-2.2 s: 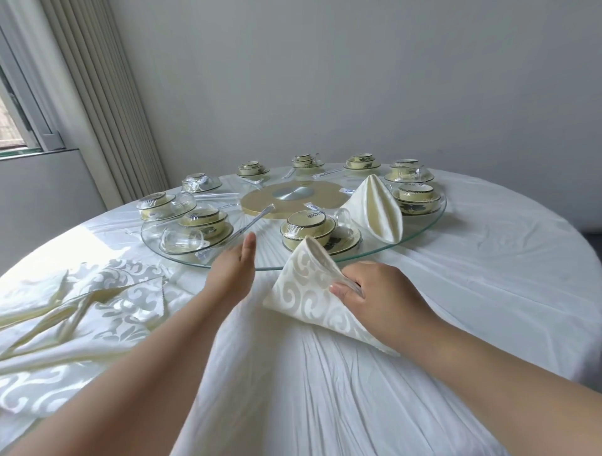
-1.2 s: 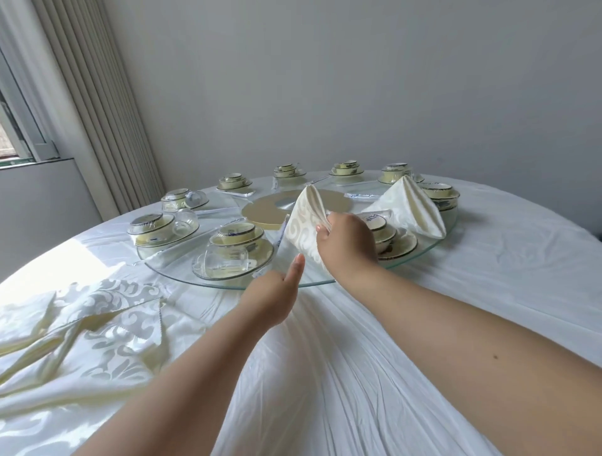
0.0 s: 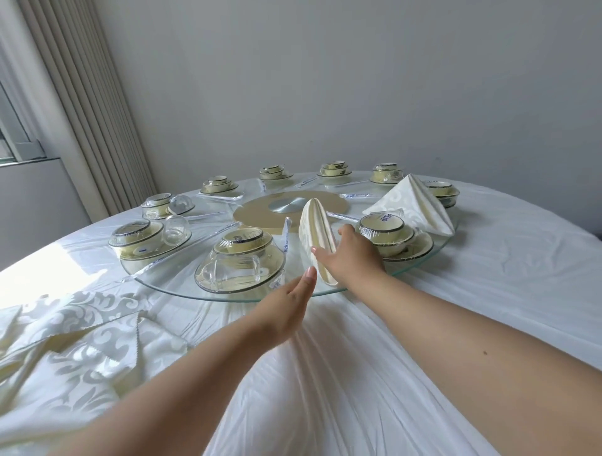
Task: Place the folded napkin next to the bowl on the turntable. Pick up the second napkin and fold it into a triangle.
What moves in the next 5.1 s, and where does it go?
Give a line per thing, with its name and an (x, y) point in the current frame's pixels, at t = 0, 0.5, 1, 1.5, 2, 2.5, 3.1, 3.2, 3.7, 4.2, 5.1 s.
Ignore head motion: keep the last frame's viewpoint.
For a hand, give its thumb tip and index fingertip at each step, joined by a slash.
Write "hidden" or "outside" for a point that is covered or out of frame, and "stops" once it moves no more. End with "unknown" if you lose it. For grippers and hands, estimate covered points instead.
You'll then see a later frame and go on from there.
cream patterned napkin: (75, 334) (75, 334) (75, 334) (75, 334) (75, 334) (75, 334) (75, 334) (75, 334) (93, 349) (100, 356) (195, 382)
left hand: (313, 265)/(314, 268) (326, 251)/(332, 268) (321, 251)/(322, 289) (327, 257)/(322, 285) (324, 258)/(315, 249) (313, 261)/(318, 306) (298, 370)/(289, 389) (269, 386)/(258, 404) outside (37, 295)/outside (212, 424)/(199, 412)
right hand: (316, 243)/(340, 233) (331, 265)/(328, 251) (356, 246)/(341, 280) (352, 251)/(338, 270) (351, 247)/(343, 275) (328, 262)/(348, 332) (316, 295)/(326, 346) (298, 311)/(308, 344) (260, 372)/(261, 364) (263, 370)/(262, 364) (306, 366)/(322, 357)

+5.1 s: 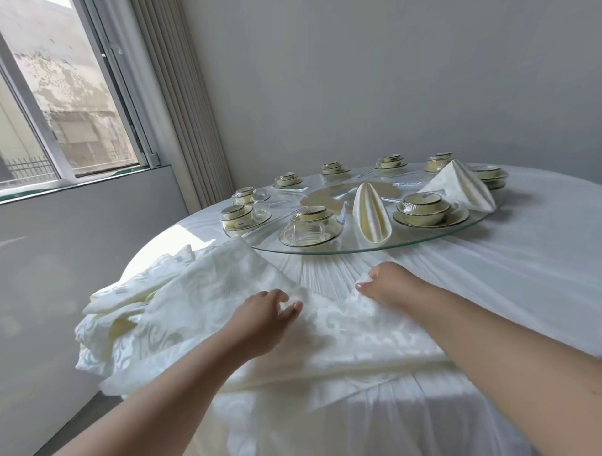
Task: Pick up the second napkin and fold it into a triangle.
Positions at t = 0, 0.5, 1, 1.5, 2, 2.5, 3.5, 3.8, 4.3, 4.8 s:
cream patterned napkin: (273, 324) (333, 328) (332, 322) (326, 306) (336, 294) (336, 288) (394, 333) (377, 329) (381, 322) (404, 349)
left hand: (299, 302)/(289, 304) (298, 300)/(278, 299) (336, 257)/(326, 248) (308, 336)/(307, 331) (296, 312)/(309, 346) (299, 339)/(306, 288) (357, 305)/(373, 330) (339, 257)/(348, 274) (333, 351)/(314, 355) (331, 380)/(316, 392)
right hand: (355, 282)/(367, 283) (472, 242)/(487, 243) (351, 252)/(366, 261) (328, 341)/(331, 322) (311, 363)/(324, 365) (350, 272)/(346, 293) (439, 260)/(455, 267) (382, 262)/(391, 275) (411, 290)/(431, 294) (428, 286)/(459, 293)

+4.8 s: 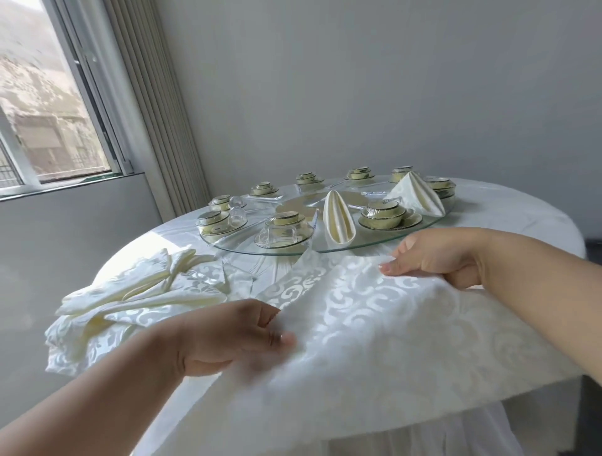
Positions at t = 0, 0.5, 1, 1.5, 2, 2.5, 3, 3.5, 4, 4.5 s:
cream patterned napkin: (372, 343) (336, 339) (331, 341) (333, 338) (342, 327) (361, 301) (348, 287) (334, 291) (330, 292) (320, 294)
left hand: (297, 347)/(284, 356) (275, 296)/(263, 303) (270, 286)/(258, 293) (272, 290)/(256, 291) (284, 272)/(272, 278) (310, 259)/(301, 262) (363, 324)/(354, 300) (267, 351)/(275, 316) (193, 359)/(231, 340) (188, 339)/(201, 329)
right hand: (378, 272)/(401, 276) (333, 268)/(349, 269) (327, 263)/(338, 262) (331, 266)/(349, 263) (354, 256)/(366, 253) (378, 236)/(378, 226) (353, 306)/(350, 280) (356, 312)/(353, 285) (270, 363)/(264, 323) (268, 360)/(261, 324)

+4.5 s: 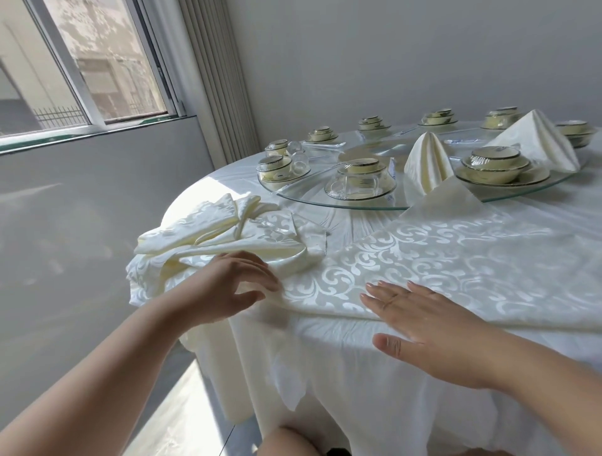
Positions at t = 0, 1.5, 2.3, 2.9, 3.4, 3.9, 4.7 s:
cream patterned napkin: (437, 261) (461, 290) (480, 278) (481, 279) (471, 273) (477, 280) (503, 309)
left hand: (270, 296)/(281, 285) (401, 226)/(402, 232) (422, 224)/(401, 217) (421, 227)/(400, 226) (422, 228)/(395, 232) (424, 227)/(391, 217) (466, 259)/(436, 229)
right hand: (383, 339)/(352, 288) (476, 289)/(448, 264) (513, 323)/(461, 264) (473, 318)/(461, 311) (479, 300)/(472, 292) (483, 319)/(443, 301) (545, 226)/(547, 242)

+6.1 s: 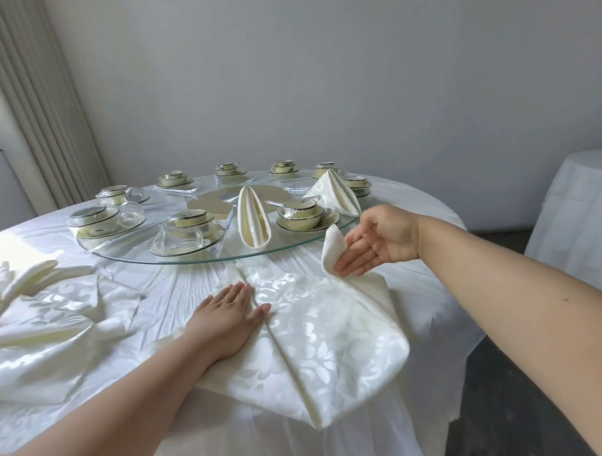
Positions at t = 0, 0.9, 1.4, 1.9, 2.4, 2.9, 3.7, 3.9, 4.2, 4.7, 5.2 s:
cream patterned napkin: (301, 338) (280, 337) (278, 336) (274, 324) (277, 335) (274, 332) (232, 194) (253, 312) (252, 333) (251, 330) (252, 326)
left hand: (265, 302)/(250, 279) (237, 284)/(242, 292) (241, 284)/(254, 275) (249, 289)/(253, 273) (228, 290)/(236, 271) (228, 293)/(218, 297) (209, 173)/(165, 169) (222, 313)/(190, 310) (220, 337)/(203, 334) (218, 316)/(202, 320) (228, 310)/(223, 287)
right hand: (359, 242)/(341, 258) (253, 275)/(265, 272) (246, 268)/(256, 263) (260, 406)/(219, 388) (273, 280)/(285, 265) (267, 292)/(281, 275) (258, 193)/(269, 189) (282, 314)/(286, 311) (274, 320)/(296, 312) (270, 303)/(290, 300) (267, 303)/(272, 279)

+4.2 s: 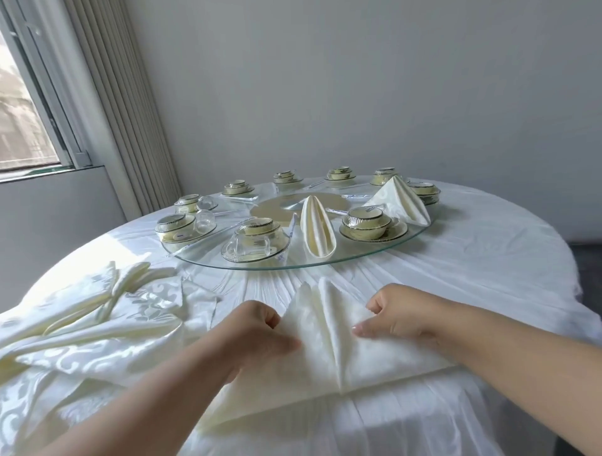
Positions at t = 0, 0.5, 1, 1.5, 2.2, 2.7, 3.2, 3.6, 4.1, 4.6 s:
cream patterned napkin: (327, 348) (322, 343) (322, 339) (328, 337) (329, 338) (339, 340) (347, 338) (378, 358) (384, 379) (367, 330)
left hand: (296, 348)/(281, 345) (290, 326)/(276, 328) (298, 319)/(293, 296) (329, 354)/(330, 307) (327, 383)/(331, 319) (330, 393)/(335, 325) (341, 382)/(338, 313) (379, 437)/(364, 344) outside/(366, 353) (353, 326)/(340, 367)
right hand: (349, 336)/(372, 329) (340, 316)/(361, 315) (337, 316)/(340, 291) (332, 329)/(317, 316) (330, 322)/(317, 310) (288, 301)/(288, 289) (309, 282)/(331, 289) (389, 295)/(407, 314) (369, 334)/(335, 328) (393, 255)/(358, 308)

